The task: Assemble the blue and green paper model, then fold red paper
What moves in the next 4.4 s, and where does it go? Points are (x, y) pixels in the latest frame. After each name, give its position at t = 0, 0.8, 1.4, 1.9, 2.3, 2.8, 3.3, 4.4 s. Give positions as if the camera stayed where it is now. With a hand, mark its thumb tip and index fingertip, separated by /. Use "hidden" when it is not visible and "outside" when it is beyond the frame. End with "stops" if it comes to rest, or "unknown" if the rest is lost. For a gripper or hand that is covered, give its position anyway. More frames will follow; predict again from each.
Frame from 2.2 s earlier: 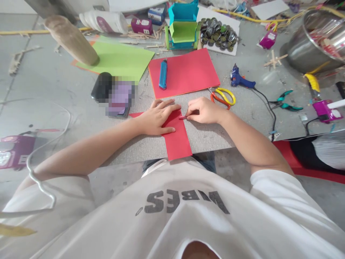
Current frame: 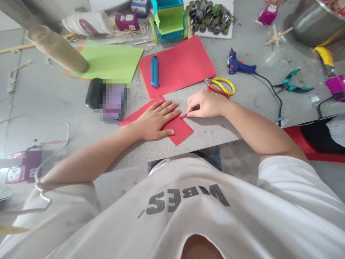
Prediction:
folded red paper sheet: (170, 124) (169, 123) (171, 132) (171, 129) (170, 123) (171, 122) (171, 122) (174, 122)
small pink craft knife: (184, 116) (193, 130) (178, 108) (179, 94) (177, 98) (180, 114) (191, 133) (172, 93)
left hand: (175, 131)/(180, 111) (175, 135)/(182, 113) (176, 142)/(182, 130) (177, 136)/(179, 125) (176, 129)/(171, 111) (175, 125)/(169, 110) (176, 125)/(172, 109) (175, 125)/(173, 110)
right hand: (184, 116)/(187, 118) (194, 131)/(195, 130) (179, 108)/(179, 111) (181, 95)/(182, 99) (178, 98)/(178, 101) (181, 113)/(185, 114) (193, 132)/(196, 136) (177, 94)/(175, 97)

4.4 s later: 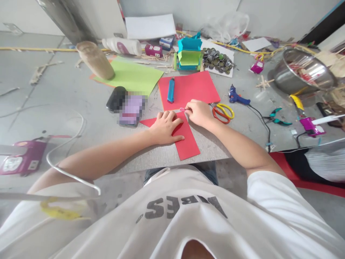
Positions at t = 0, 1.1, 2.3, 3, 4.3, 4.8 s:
folded red paper sheet: (181, 134) (177, 133) (172, 148) (164, 149) (186, 137) (188, 139)
small pink craft knife: (183, 109) (191, 102) (195, 105) stops
left hand: (182, 137)/(181, 123) (179, 128)/(175, 114) (164, 114)/(170, 108) (167, 108)/(171, 109) (177, 137)/(175, 130) (180, 145)/(186, 128)
right hand: (187, 111)/(184, 113) (190, 95)/(187, 109) (178, 125)/(179, 117) (172, 148)/(163, 126) (205, 121)/(201, 122) (199, 120)/(197, 119)

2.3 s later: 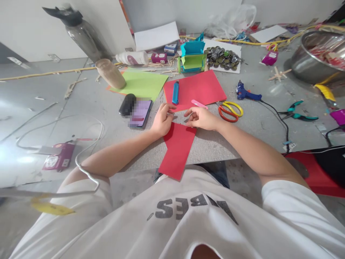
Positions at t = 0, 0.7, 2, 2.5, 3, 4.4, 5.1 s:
folded red paper sheet: (177, 148) (171, 149) (192, 138) (194, 139) (197, 139) (184, 138) (184, 137)
small pink craft knife: (199, 104) (199, 104) (199, 104) (199, 104) (199, 104) (194, 114) (192, 113)
left hand: (169, 116)/(175, 110) (171, 110)/(175, 110) (183, 137)/(181, 131) (186, 146)/(191, 128) (187, 147)/(193, 128) (183, 132)/(188, 129) (186, 137)/(186, 128)
right hand: (183, 126)/(184, 118) (178, 149)/(169, 127) (211, 120)/(206, 122) (205, 120)/(203, 119) (201, 118)/(201, 117) (195, 112)/(194, 116) (195, 112)/(196, 116)

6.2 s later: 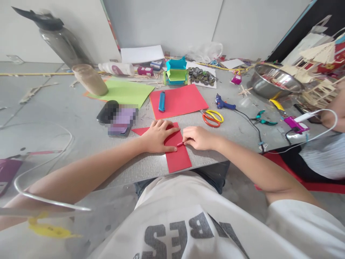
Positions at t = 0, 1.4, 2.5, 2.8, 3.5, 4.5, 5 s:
small pink craft knife: (181, 144) (193, 167) (173, 120) (174, 116) (181, 134) (194, 170) (180, 147)
right hand: (183, 142)/(186, 145) (192, 165)/(193, 167) (178, 119)/(175, 120) (177, 116)/(174, 118) (184, 134)/(186, 135) (196, 163)/(195, 171) unknown

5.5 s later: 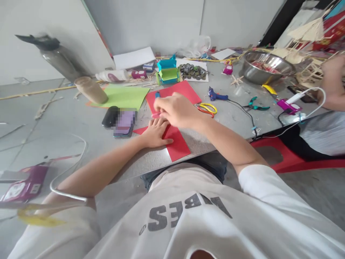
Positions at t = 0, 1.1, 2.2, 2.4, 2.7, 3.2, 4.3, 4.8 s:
folded red paper sheet: (172, 140) (173, 138) (170, 128) (174, 124) (176, 128) (179, 133) stops
small pink craft knife: (156, 115) (177, 108) stops
left hand: (170, 141)/(172, 122) (162, 135)/(167, 120) (157, 126)/(161, 110) (163, 127)/(165, 119) (167, 137)/(172, 128) (171, 140)/(172, 126) (173, 142)/(174, 126) (174, 142)/(175, 126)
right hand: (162, 111)/(155, 113) (167, 132)/(166, 126) (168, 125)/(165, 119) (173, 114)/(171, 106) (182, 115)/(177, 111) (179, 115)/(180, 116) (180, 116)/(182, 116) (181, 118)/(181, 116)

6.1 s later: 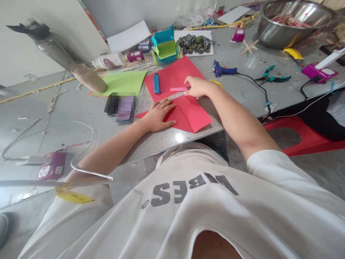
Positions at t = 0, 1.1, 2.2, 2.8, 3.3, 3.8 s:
left hand: (176, 122)/(176, 106) (176, 123)/(178, 111) (173, 120)/(179, 117) (173, 120)/(181, 117) (176, 120)/(184, 122) (178, 124)/(187, 121)
right hand: (183, 98)/(182, 87) (192, 97)/(187, 91) (191, 102)/(190, 101) (193, 103)/(191, 103) (192, 107)/(193, 104) (194, 112)/(197, 104)

